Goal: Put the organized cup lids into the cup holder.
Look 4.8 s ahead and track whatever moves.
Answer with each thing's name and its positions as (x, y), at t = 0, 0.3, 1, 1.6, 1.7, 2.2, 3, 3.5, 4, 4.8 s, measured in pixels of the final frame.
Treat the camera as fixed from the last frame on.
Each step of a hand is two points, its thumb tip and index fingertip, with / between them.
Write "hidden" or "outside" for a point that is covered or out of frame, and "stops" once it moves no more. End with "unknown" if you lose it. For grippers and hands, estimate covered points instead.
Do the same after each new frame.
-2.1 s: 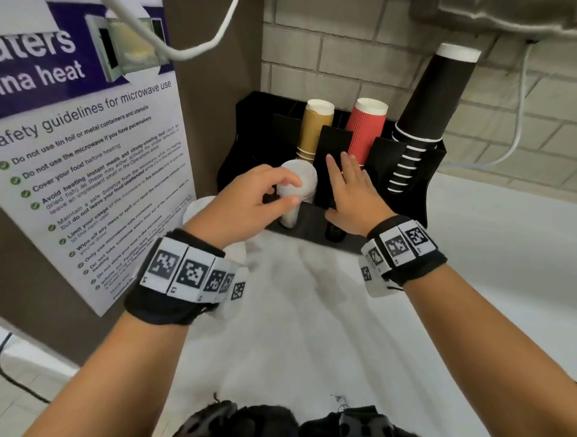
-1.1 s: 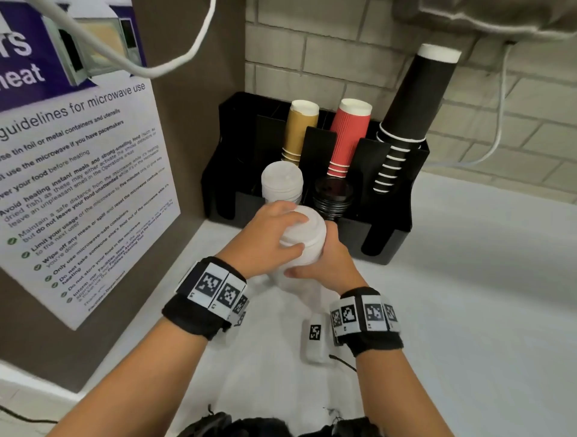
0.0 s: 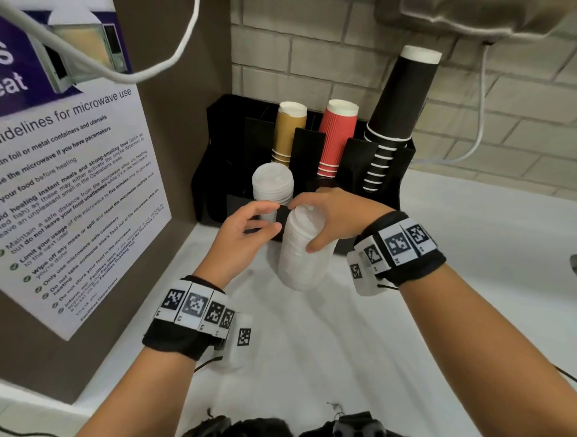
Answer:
small bunch of white lids: (305, 220) (307, 195) (334, 191) (346, 184) (344, 185) (374, 189) hidden hidden hidden (365, 241)
small bunch of white lids: hidden hidden hidden hidden hidden hidden hidden hidden (307, 222) (307, 203)
left hand: (278, 224)/(281, 203) (317, 231)/(291, 174) (344, 225)/(323, 166) (352, 212)/(331, 151) (351, 212)/(329, 151) (284, 205)/(279, 180) (274, 217)/(274, 199) (264, 218)/(265, 201) (275, 223)/(275, 204) (323, 238)/(293, 173)
right hand: (306, 249)/(288, 205) (303, 220)/(293, 172) (326, 213)/(323, 164) (339, 202)/(338, 156) (337, 203)/(336, 157) (366, 214)/(373, 172) (358, 248)/(361, 228) (300, 246)/(293, 203) (301, 248)/(293, 206) (307, 222)/(299, 178)

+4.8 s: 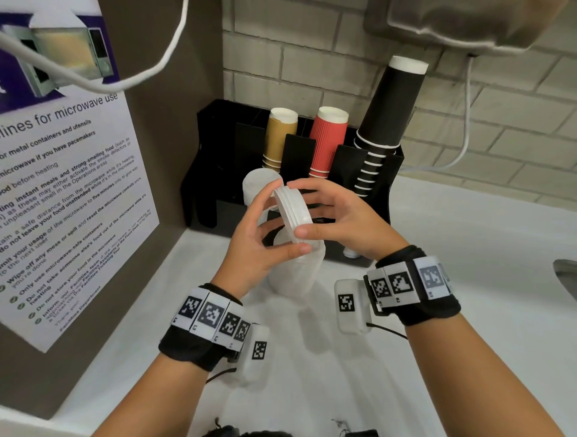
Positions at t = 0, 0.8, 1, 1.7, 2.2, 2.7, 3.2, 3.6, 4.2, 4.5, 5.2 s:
small bunch of white lids: (293, 211) (364, 202) (353, 214) (354, 243) (357, 239) (357, 239) hidden hidden hidden hidden hidden
small bunch of white lids: hidden hidden hidden hidden hidden (291, 242) (296, 225) (311, 239) (316, 237) (316, 235) (356, 214)
left hand: (311, 244)/(282, 179) (264, 216)/(259, 194) (261, 216)/(260, 198) (260, 218)/(260, 202) (252, 223)/(255, 209) (251, 228)/(253, 215) (315, 260)/(284, 188) (323, 277)/(305, 200) (330, 275)/(315, 200) (334, 276)/(315, 196) (264, 228)/(263, 202)
right hand: (295, 228)/(288, 184) (359, 223)/(364, 184) (357, 235)/(351, 200) (353, 235)/(346, 228) (320, 208)/(314, 197) (287, 270)/(279, 227) (287, 244)/(294, 198) (307, 260)/(311, 206) (310, 259)/(313, 203) (306, 257)/(312, 205) (355, 234)/(352, 196)

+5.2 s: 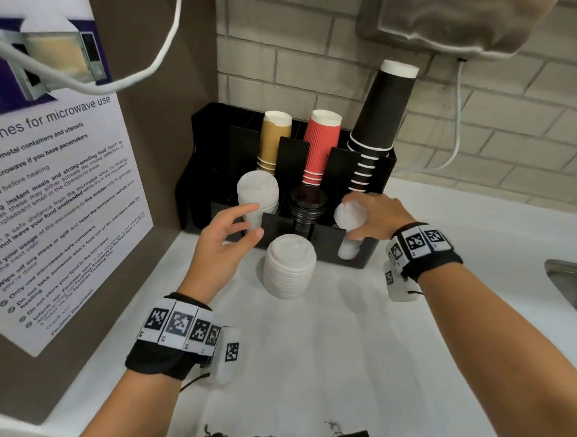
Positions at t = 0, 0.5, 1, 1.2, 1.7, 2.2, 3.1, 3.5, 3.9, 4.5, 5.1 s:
small bunch of white lids: (350, 215) (344, 231) (344, 233) (345, 233) (351, 233) (351, 233) hidden hidden hidden hidden hidden
small bunch of white lids: hidden hidden hidden hidden (283, 250) (298, 229) (299, 237) (304, 244) (317, 224) (347, 217) (344, 227)
left hand: (258, 230)/(257, 204) (256, 234)/(258, 213) (248, 233)/(250, 213) (247, 233)/(248, 217) (248, 240)/(249, 224) (308, 265)/(286, 206) (311, 278)/(294, 203) (316, 287)/(300, 203) (309, 277)/(286, 197) (252, 246)/(250, 228) (237, 312)/(232, 299)
right hand: (349, 235)/(346, 198) (345, 252)/(347, 220) (350, 251)/(343, 219) (302, 236)/(300, 211) (275, 273)/(276, 233) (286, 241)/(297, 207) (295, 253)/(300, 204) (301, 260)/(303, 208) (308, 244)/(315, 200) (350, 234)/(342, 200) (342, 244)/(347, 216)

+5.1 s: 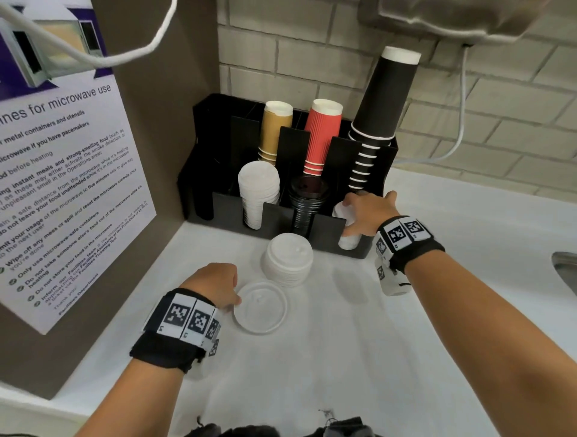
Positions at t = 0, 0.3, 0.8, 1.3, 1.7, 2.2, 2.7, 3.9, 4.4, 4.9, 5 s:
single white lid: (261, 306) (249, 308) (293, 218) (282, 245) (282, 242) (291, 212) hidden hidden hidden hidden hidden
small bunch of white lids: hidden hidden hidden hidden (279, 250) (272, 215) (272, 217) (278, 216) (353, 180) (347, 205) (347, 207)
left hand: (238, 298)/(233, 287) (223, 290)/(227, 292) (267, 214)/(267, 214) (246, 225)/(244, 208) (239, 227)/(237, 215) (291, 254)/(274, 189) (300, 252)/(276, 187) (299, 259)/(278, 185) (261, 231)/(253, 199) (258, 235)/(254, 211) (257, 235)/(254, 211)
right hand: (343, 234)/(348, 206) (348, 237)/(352, 216) (282, 240)/(269, 200) (276, 276)/(267, 229) (276, 272)/(271, 229) (270, 237)/(274, 190) (288, 201)/(276, 179) (280, 233)/(290, 209) (348, 196)/(355, 161) (351, 225)/(345, 192) (349, 228)/(344, 194)

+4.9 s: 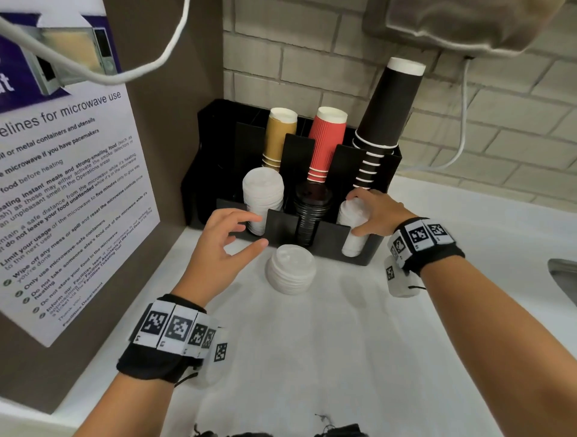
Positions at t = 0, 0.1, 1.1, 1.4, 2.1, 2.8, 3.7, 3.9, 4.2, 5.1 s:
small bunch of white lids: hidden hidden hidden (288, 251) (302, 237) (337, 202) (349, 211) (347, 212) (361, 213) (361, 213)
left hand: (265, 243)/(261, 219) (264, 243)/(262, 219) (255, 245)/(257, 227) (258, 247)/(258, 227) (313, 270)/(292, 211) (296, 256)/(282, 203) (260, 231)/(266, 220) (259, 234)/(262, 221) (250, 238)/(254, 225) (302, 272)/(282, 209)
right hand: (355, 232)/(349, 199) (352, 235)/(348, 202) (281, 287)/(273, 244) (284, 273)/(278, 231) (299, 248)/(299, 212) (320, 217)/(329, 180) (350, 229)/(353, 195) (352, 241)/(353, 197) (294, 255)/(282, 228) (288, 258)/(288, 214)

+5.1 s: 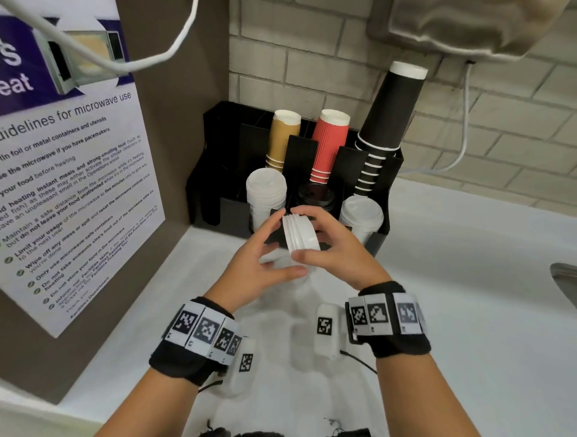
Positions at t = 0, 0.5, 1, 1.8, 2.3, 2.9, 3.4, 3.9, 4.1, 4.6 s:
small bunch of white lids: (300, 236) (308, 239) (306, 236) (377, 186) (359, 201) (356, 206) (353, 205) (366, 206) stops
single white lid: hidden (299, 276) (299, 276) (299, 276) (299, 276) (299, 276) (299, 276) (299, 276) (282, 276) (311, 228)
left hand: (303, 269)/(284, 209) (315, 274)/(298, 209) (311, 272)/(295, 203) (268, 246)/(260, 216) (273, 250)/(265, 223) (268, 248)/(265, 224) (266, 245)/(266, 226) (258, 244)/(260, 227) (246, 246)/(258, 249) (226, 253)/(235, 259)
right hand: (290, 256)/(290, 213) (302, 254)/(306, 213) (299, 255)/(304, 208) (368, 198)/(371, 166) (347, 213)/(350, 189) (341, 220)/(344, 198) (343, 217)/(354, 190) (308, 230)/(303, 204) (282, 283)/(270, 255) (311, 223)/(306, 195)

